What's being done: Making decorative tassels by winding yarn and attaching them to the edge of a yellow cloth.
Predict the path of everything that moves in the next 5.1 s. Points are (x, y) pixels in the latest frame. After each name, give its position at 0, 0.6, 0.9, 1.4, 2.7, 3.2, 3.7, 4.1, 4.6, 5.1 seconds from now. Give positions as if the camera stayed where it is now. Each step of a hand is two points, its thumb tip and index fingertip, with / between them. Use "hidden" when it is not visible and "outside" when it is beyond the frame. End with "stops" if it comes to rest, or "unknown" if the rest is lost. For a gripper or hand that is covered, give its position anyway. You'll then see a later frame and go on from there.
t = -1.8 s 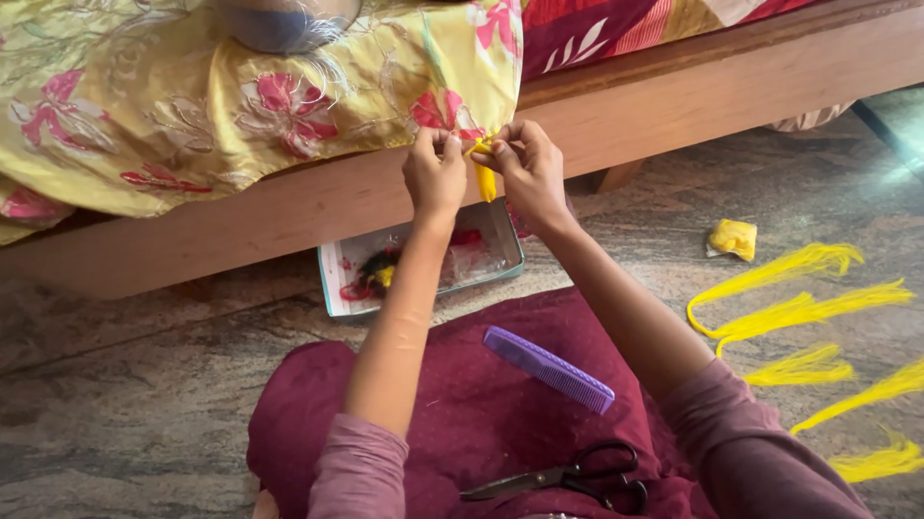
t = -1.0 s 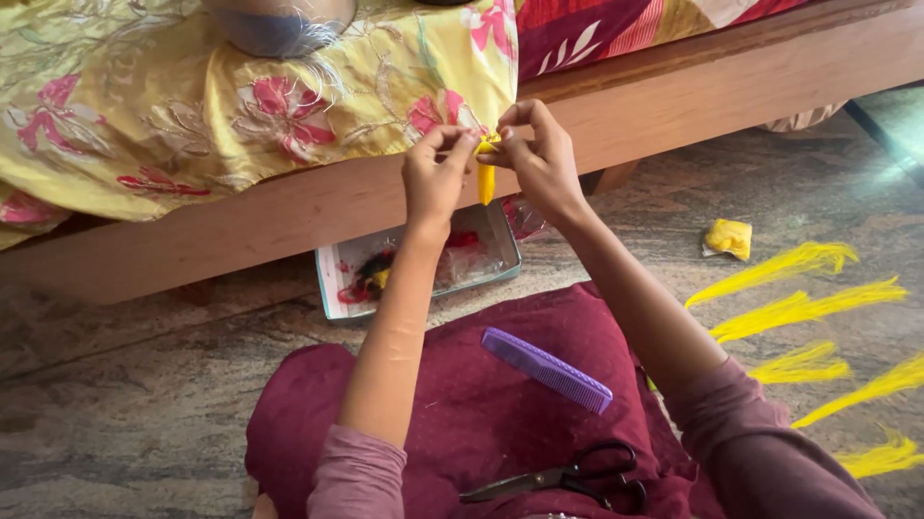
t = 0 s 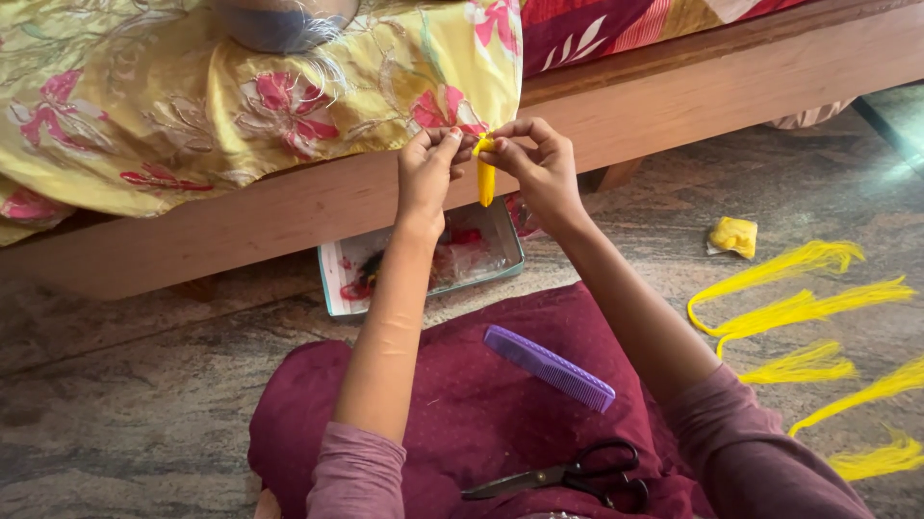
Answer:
yellow yarn tassel: (487, 173) (489, 177) (491, 168) (483, 166) (481, 163) (490, 157) (495, 154) (487, 166) (484, 156) (479, 135)
left hand: (455, 131)/(459, 137) (466, 128)/(470, 134) (488, 132)/(488, 127) (472, 118)/(470, 116) (451, 120)/(448, 125) (462, 119)/(454, 124) (468, 98)/(476, 124) (471, 83)/(467, 129) (458, 116)/(466, 102) (491, 136)/(464, 131)
right hand: (499, 144)/(499, 134) (501, 141)/(499, 139) (504, 128)/(503, 126) (485, 118)/(497, 94) (502, 127)/(501, 130) (507, 133)/(507, 135) (514, 105)/(514, 104) (488, 114)/(494, 111) (501, 131)/(501, 133) (550, 358)/(545, 355)

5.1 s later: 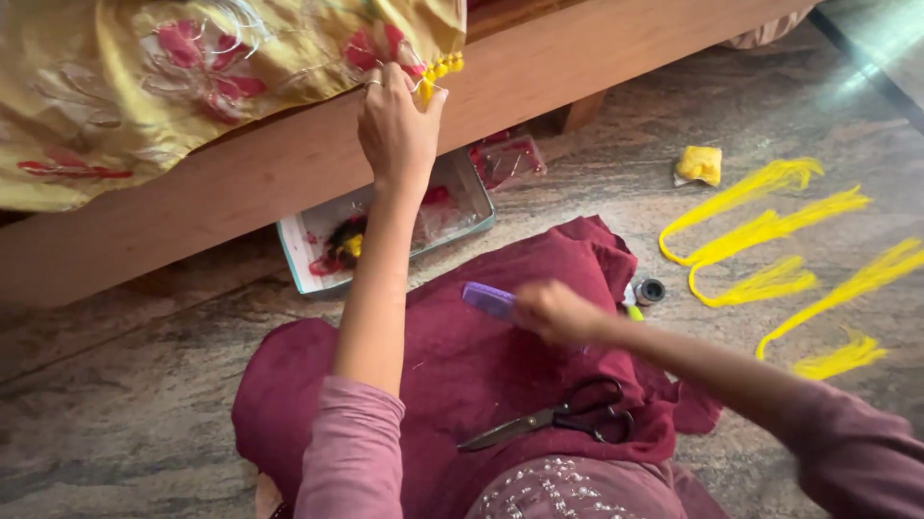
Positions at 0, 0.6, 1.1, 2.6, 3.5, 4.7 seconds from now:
yellow yarn tassel: (426, 91) (456, 120) (442, 124) (437, 138) (420, 109) (441, 115)
black-handled scissors: (554, 417) (595, 423) (616, 280) (575, 183) (583, 191) (594, 119)
left hand: (439, 91)/(409, 88) (442, 63)/(415, 71) (418, 92)/(421, 105) (405, 103)/(411, 111) (389, 95)/(393, 90) (407, 75)/(424, 74)
right hand: (527, 318)/(522, 315) (647, 443)/(622, 410) (602, 302)/(611, 304) (557, 211)/(566, 216) (586, 226)/(604, 233) (621, 177)/(647, 159)

